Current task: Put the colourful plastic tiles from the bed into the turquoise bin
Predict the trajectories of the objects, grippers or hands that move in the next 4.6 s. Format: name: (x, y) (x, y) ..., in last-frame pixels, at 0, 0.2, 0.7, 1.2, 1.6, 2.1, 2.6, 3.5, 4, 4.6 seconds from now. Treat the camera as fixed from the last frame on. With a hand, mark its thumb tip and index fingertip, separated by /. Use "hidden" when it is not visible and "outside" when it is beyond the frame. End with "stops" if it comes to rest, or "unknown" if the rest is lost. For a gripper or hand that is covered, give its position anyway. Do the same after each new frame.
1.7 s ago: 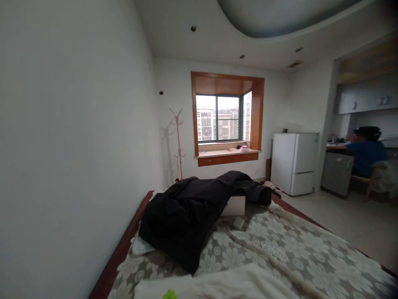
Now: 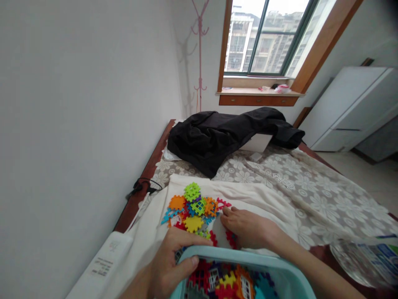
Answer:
turquoise plastic bin: (241, 278) (241, 276) (241, 277) (241, 278) (241, 279) (242, 279) (241, 281) (241, 286) (241, 282) (241, 287)
bunch of red, blue and orange tiles: (231, 237) (234, 233) (224, 204) (229, 198) (214, 215) (214, 218) (236, 208) (223, 298) stops
left hand: (195, 261)/(205, 243) (194, 262)/(204, 243) (194, 261)/(204, 242) (194, 262)/(204, 243) (195, 261)/(204, 244) (196, 261)/(205, 243) (195, 263)/(203, 247) (194, 268)/(205, 260) (193, 269)/(203, 251) (198, 269)/(208, 255)
right hand: (237, 240)/(224, 228) (240, 242)/(229, 229) (229, 217)/(215, 199) (228, 209)/(220, 196) (216, 227)/(203, 203) (217, 224)/(213, 214) (235, 211)/(230, 199) (197, 217)/(193, 190) (197, 206)/(193, 194) (201, 198)/(197, 188)

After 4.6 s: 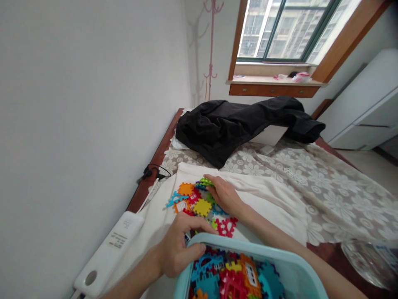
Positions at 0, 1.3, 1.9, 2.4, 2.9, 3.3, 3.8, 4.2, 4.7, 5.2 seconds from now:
bunch of lime green tiles: (205, 184) (203, 288) (203, 288) (203, 288) (203, 288) (203, 288) (203, 288) (203, 288) hidden hidden
bunch of green and blue tiles: (215, 201) (215, 201) (211, 190) (224, 185) (223, 286) (223, 286) (223, 286) (223, 286) hidden hidden
pair of yellow and purple tiles: hidden (202, 192) (202, 192) (202, 192) (202, 192) (204, 187) (222, 202) (241, 279) stops
bunch of multicoloured tiles: (185, 196) (185, 196) (185, 196) (185, 196) (185, 196) (185, 196) (185, 196) (185, 196) (193, 206) (201, 204)
right hand: (209, 187)/(204, 177) (226, 214)/(214, 204) (221, 198)/(210, 191) (226, 192)/(219, 184) (209, 188)/(206, 175) (209, 189)/(207, 180) (225, 199)/(217, 186) (202, 202)/(195, 192) (190, 211)/(184, 206) (203, 229)/(192, 210)

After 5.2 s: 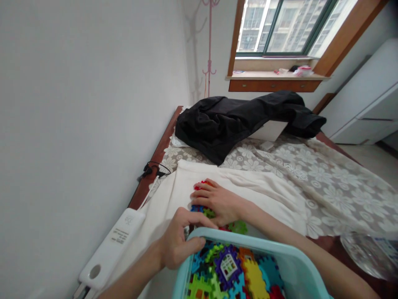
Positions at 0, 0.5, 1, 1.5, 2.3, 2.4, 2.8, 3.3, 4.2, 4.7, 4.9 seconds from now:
bunch of multicoloured tiles: (200, 199) (209, 194) (215, 192) (214, 196) (233, 185) (233, 184) (235, 190) (232, 192) (226, 197) (233, 202) (234, 207)
right hand: (203, 224)/(192, 206) (213, 207)/(205, 192) (214, 197)/(207, 188) (209, 207)/(204, 195) (232, 189)/(224, 179) (233, 190)/(227, 184) (239, 195)/(226, 182) (241, 198)/(226, 186) (228, 203)/(220, 195) (239, 210)/(228, 200) (241, 213)/(229, 203)

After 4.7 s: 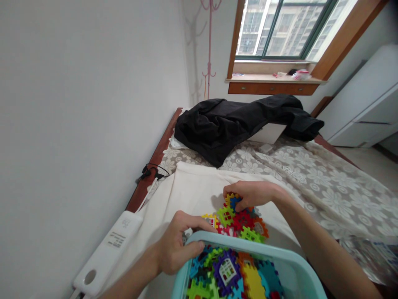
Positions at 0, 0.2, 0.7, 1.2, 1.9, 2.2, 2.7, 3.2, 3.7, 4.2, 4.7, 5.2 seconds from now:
turquoise plastic bin: (246, 270) (246, 271) (247, 272) (236, 286) (225, 290) (225, 291) (226, 290) (230, 288) (231, 289) (236, 288) stops
bunch of multicoloured tiles: (233, 205) (234, 210) (242, 209) (237, 288) stops
bunch of grey, yellow and red tiles: (210, 223) (210, 223) (210, 223) (210, 223) (206, 226) (208, 217) (205, 217) (205, 219) (208, 223) (224, 209) outside outside
stack of red, blue and green tiles: hidden hidden hidden hidden (248, 204) (248, 204) (248, 204) (248, 204) (248, 204) (248, 204) (248, 204) (244, 214)
left hand: (205, 250)/(217, 240) (205, 249)/(217, 239) (206, 249)/(217, 238) (195, 275)/(210, 264) (193, 284)/(208, 275) (198, 284)/(210, 274) (196, 281)/(212, 271) (195, 278)/(212, 271) (194, 278)/(213, 268) (202, 272)/(213, 257) (201, 265)/(212, 252) (200, 266)/(214, 251)
right hand: (239, 213)/(227, 203) (240, 217)/(228, 207) (243, 219)/(225, 201) (217, 232)/(203, 212) (208, 234)/(199, 220) (195, 262)/(181, 246) (201, 232)/(188, 211) (205, 229)/(195, 211) (211, 228)/(203, 220) (224, 221)/(213, 212) (236, 253)/(220, 219) (240, 217)/(236, 203)

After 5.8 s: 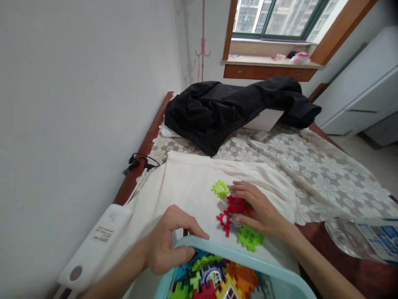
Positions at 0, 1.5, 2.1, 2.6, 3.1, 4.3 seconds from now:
turquoise plastic bin: (231, 276) (232, 280) (233, 280) (232, 282) (232, 284) (231, 286)
stack of red, blue and green tiles: (237, 205) (239, 198) (248, 202) (261, 190) (247, 208) (257, 242)
right hand: (234, 215)/(230, 196) (239, 206)/(227, 197) (244, 206)/(238, 195) (260, 195)/(253, 180) (245, 209)/(240, 202) (249, 248)/(245, 224)

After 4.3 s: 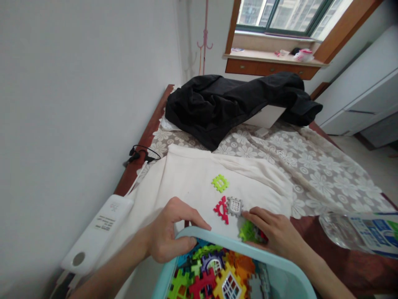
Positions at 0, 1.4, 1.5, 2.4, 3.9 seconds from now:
turquoise plastic bin: (231, 271) (230, 279) (231, 279) (231, 279) (232, 258)
stack of red, blue and green tiles: (255, 233) (226, 216) (226, 215) (223, 187) (201, 267)
left hand: (193, 244)/(211, 233) (197, 247)/(211, 234) (197, 247)/(210, 235) (198, 245)/(210, 233) (194, 217)/(201, 204)
right hand: (247, 238)/(244, 216) (228, 224)/(214, 207) (226, 223)/(213, 206) (221, 196)/(215, 177) (228, 293)/(216, 273)

